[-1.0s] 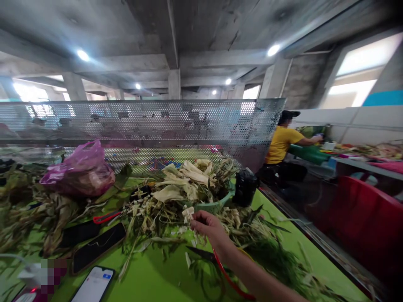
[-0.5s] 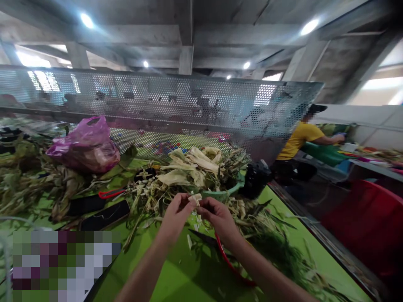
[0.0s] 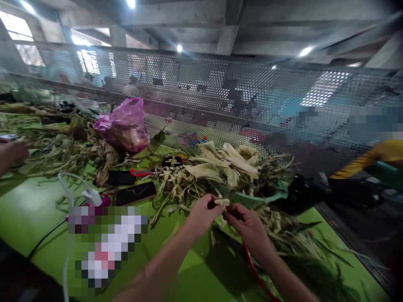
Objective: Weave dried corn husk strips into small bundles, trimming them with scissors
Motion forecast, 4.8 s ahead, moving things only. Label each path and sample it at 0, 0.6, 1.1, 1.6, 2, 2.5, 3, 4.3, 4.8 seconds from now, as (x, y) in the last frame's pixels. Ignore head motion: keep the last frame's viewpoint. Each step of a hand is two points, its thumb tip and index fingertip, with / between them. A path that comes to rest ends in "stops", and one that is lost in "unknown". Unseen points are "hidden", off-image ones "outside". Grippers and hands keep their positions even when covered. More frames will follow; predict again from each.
small woven corn husk bundle: (222, 202) (178, 175) hidden hidden hidden hidden hidden hidden hidden
pale dried corn husk: (238, 160) (208, 170) (252, 144) (292, 150) (263, 170) (247, 193) (269, 210) (231, 211) (219, 183)
left hand: (225, 206)/(222, 207) (183, 179)/(177, 171) (185, 181)/(181, 172) unknown
right hand: (224, 212)/(223, 214) (213, 181)/(207, 169) (261, 137)/(263, 125) (332, 130)/(333, 119) (306, 170)/(302, 151) (294, 200)/(280, 184) (291, 187)/(277, 181) (250, 215)/(247, 213) (245, 204)/(244, 206)

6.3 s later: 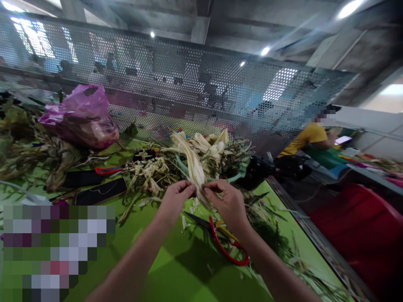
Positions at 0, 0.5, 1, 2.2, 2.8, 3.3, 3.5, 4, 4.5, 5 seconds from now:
pale dried corn husk: (195, 170) (194, 170) (195, 170) (192, 173) (199, 168) (187, 165) (178, 176) (183, 179) (193, 182) (193, 181)
narrow yellowish corn husk piece: hidden hidden (184, 174) (158, 170) (164, 159) (157, 171) stops
left hand: (199, 185)/(199, 188) (196, 184)/(197, 187) (181, 179)/(182, 182) (185, 180)/(189, 180) (168, 176)/(163, 161) (192, 181)/(194, 184) (195, 185)/(195, 180) (196, 191)/(197, 181) (197, 200)/(199, 191) (194, 184)/(195, 191)
right hand: (207, 188)/(206, 190) (206, 190)/(206, 192) (211, 183)/(211, 179) (206, 187)/(205, 178) (217, 181)/(217, 171) (200, 196)/(194, 191) (193, 203)/(189, 201) (197, 195)/(197, 190) (201, 190)/(201, 193) (199, 195)/(197, 197)

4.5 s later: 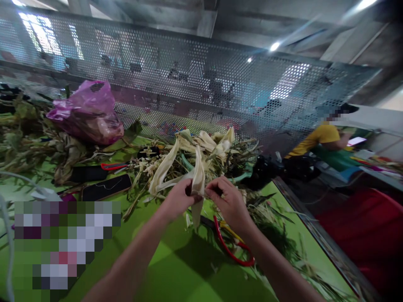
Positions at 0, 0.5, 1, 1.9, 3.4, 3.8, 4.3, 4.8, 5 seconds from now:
pale dried corn husk: (198, 180) (198, 180) (175, 173) (171, 170) (204, 175) (202, 174) (204, 176) (206, 179) (207, 178)
left hand: (202, 199)/(204, 189) (199, 183)/(200, 190) (175, 169)/(177, 172) (172, 167)/(172, 168) (193, 183)/(196, 184) (203, 186)/(200, 183) stops
right hand: (207, 189)/(207, 192) (205, 194)/(202, 196) (197, 223)/(196, 229) (208, 239)/(201, 236) (207, 190)/(210, 193) (205, 191)/(208, 193) (212, 183)/(209, 190) stops

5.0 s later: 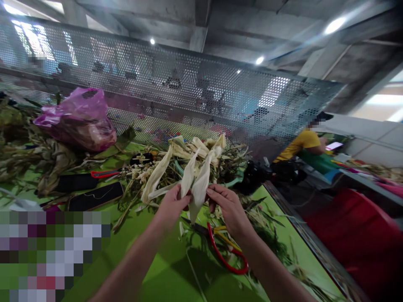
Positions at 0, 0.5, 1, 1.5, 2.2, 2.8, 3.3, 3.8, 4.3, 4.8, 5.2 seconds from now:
pale dried corn husk: (199, 185) (199, 179) (194, 181) (192, 185) (196, 187) (197, 186) (199, 180) (201, 193) (216, 186) (196, 187) (203, 190)
right hand: (207, 189)/(202, 195) (202, 195)/(202, 196) (198, 200)/(200, 203) (198, 202)/(200, 204) (199, 195)/(203, 198) (200, 194)/(205, 197) (200, 194)/(206, 198) (207, 195)/(211, 197) (223, 190)/(227, 191) (204, 192)/(204, 193) (205, 196)/(202, 186)

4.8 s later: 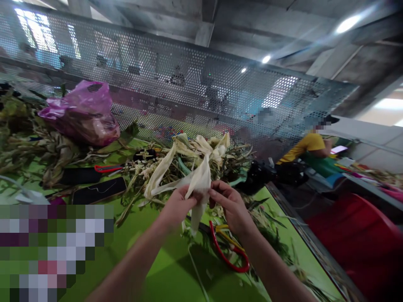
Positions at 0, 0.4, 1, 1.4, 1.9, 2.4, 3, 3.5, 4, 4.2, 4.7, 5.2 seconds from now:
pale dried corn husk: (201, 185) (208, 188) (212, 198) (207, 188) (206, 184) (209, 184) (261, 181) (239, 184) (204, 186) (216, 190) (203, 185) (203, 185)
left hand: (204, 196)/(206, 193) (206, 199)/(208, 196) (204, 194)/(206, 191) (204, 208)/(206, 187) (203, 196)/(198, 196) (199, 189)/(194, 193) (178, 175)/(173, 178) (184, 178)/(183, 179) (202, 191)/(204, 191) (205, 194)/(203, 194) (207, 197)/(204, 190) (203, 195)/(204, 190)
right hand: (210, 190)/(209, 191) (210, 194)/(207, 184) (225, 179)/(220, 186) (204, 194)/(204, 187) (209, 189)/(208, 188) (207, 191)/(206, 190) (249, 180)/(249, 179) unknown

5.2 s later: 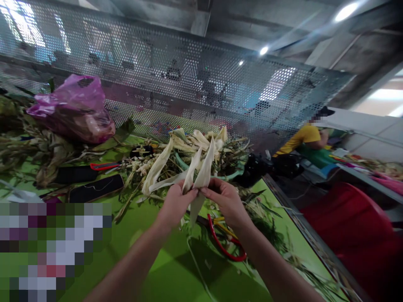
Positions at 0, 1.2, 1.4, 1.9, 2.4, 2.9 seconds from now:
pale dried corn husk: (200, 179) (172, 168) (164, 171) (193, 174) (203, 175) (205, 180)
left hand: (200, 189)/(202, 184) (187, 178)/(184, 179) (179, 174)/(177, 176) (199, 185)/(200, 189) (203, 188)/(206, 192) (205, 188)/(211, 196)
right hand: (201, 189)/(201, 187) (213, 190)/(213, 191) (283, 199)/(281, 202) (209, 192)/(210, 191) (204, 187)/(207, 182) (206, 189)/(206, 189)

